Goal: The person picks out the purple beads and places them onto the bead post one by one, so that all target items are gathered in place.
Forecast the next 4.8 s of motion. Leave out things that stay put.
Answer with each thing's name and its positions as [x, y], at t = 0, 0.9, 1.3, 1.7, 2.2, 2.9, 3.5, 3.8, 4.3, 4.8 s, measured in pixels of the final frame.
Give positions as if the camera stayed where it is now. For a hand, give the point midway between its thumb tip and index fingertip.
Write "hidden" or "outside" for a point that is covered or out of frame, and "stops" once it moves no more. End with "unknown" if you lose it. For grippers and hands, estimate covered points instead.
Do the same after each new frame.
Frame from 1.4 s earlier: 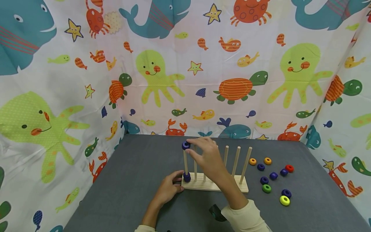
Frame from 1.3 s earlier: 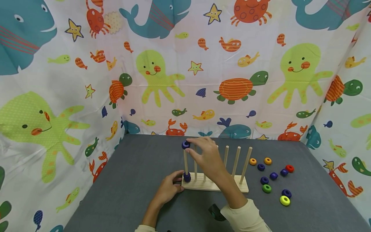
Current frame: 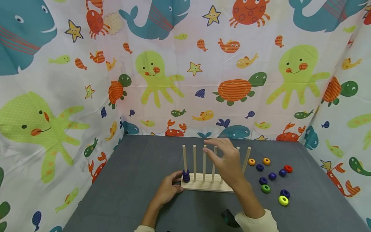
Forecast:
right hand: [206, 146] [245, 159] [256, 165] [268, 169] [278, 175] [285, 180] [285, 186] [284, 187] [285, 188] [287, 185]

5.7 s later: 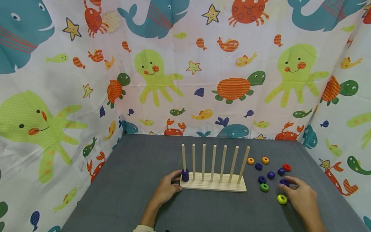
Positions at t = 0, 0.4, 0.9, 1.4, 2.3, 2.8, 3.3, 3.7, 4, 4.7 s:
purple bead: [285, 183] [279, 178] [273, 168] [268, 159] [254, 149] [237, 150] [223, 152] [214, 152] [208, 152] [195, 149]
right hand: [282, 180] [278, 176] [271, 166] [267, 158] [253, 149] [238, 151] [225, 153] [215, 152] [209, 153] [196, 150]

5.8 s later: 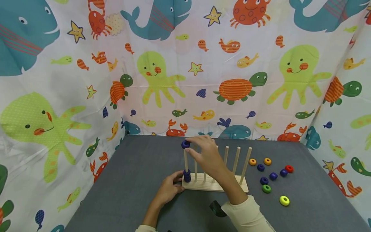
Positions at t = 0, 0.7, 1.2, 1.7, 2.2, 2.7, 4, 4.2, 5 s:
purple bead: [185, 144] [187, 169] stops
right hand: [187, 144] [188, 146] [205, 146] [227, 148] [252, 151] [261, 157] [261, 171] [261, 173] [262, 176]

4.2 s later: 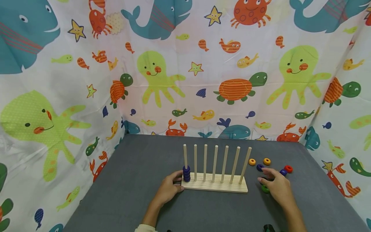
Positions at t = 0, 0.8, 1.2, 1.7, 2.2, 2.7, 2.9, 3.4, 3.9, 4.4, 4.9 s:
purple bead: [263, 181] [263, 181] [262, 182] [262, 178] [261, 170] [261, 159] [261, 154] [259, 146] [250, 142] [233, 146] [216, 147]
right hand: [260, 173] [261, 176] [261, 178] [261, 176] [259, 169] [261, 157] [261, 152] [260, 145] [250, 143] [234, 146] [219, 149]

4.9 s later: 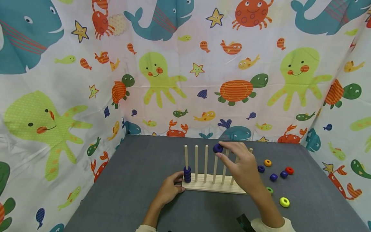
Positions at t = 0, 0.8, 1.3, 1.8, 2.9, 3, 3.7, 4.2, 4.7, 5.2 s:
purple bead: [217, 148] [201, 149] [193, 148] [188, 147] [187, 166] stops
right hand: [220, 150] [203, 149] [195, 148] [189, 148] [188, 146] [189, 146] [207, 145] [229, 145] [253, 149] [266, 155]

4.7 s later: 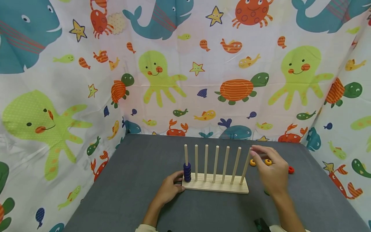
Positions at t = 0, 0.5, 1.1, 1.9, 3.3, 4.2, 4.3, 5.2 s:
purple bead: [273, 177] [273, 177] [273, 177] [273, 177] [272, 180] [270, 163] [269, 159] [252, 145]
right hand: [253, 149] [266, 155] [273, 161] [274, 170] [271, 177] [269, 161] [268, 157] [252, 144]

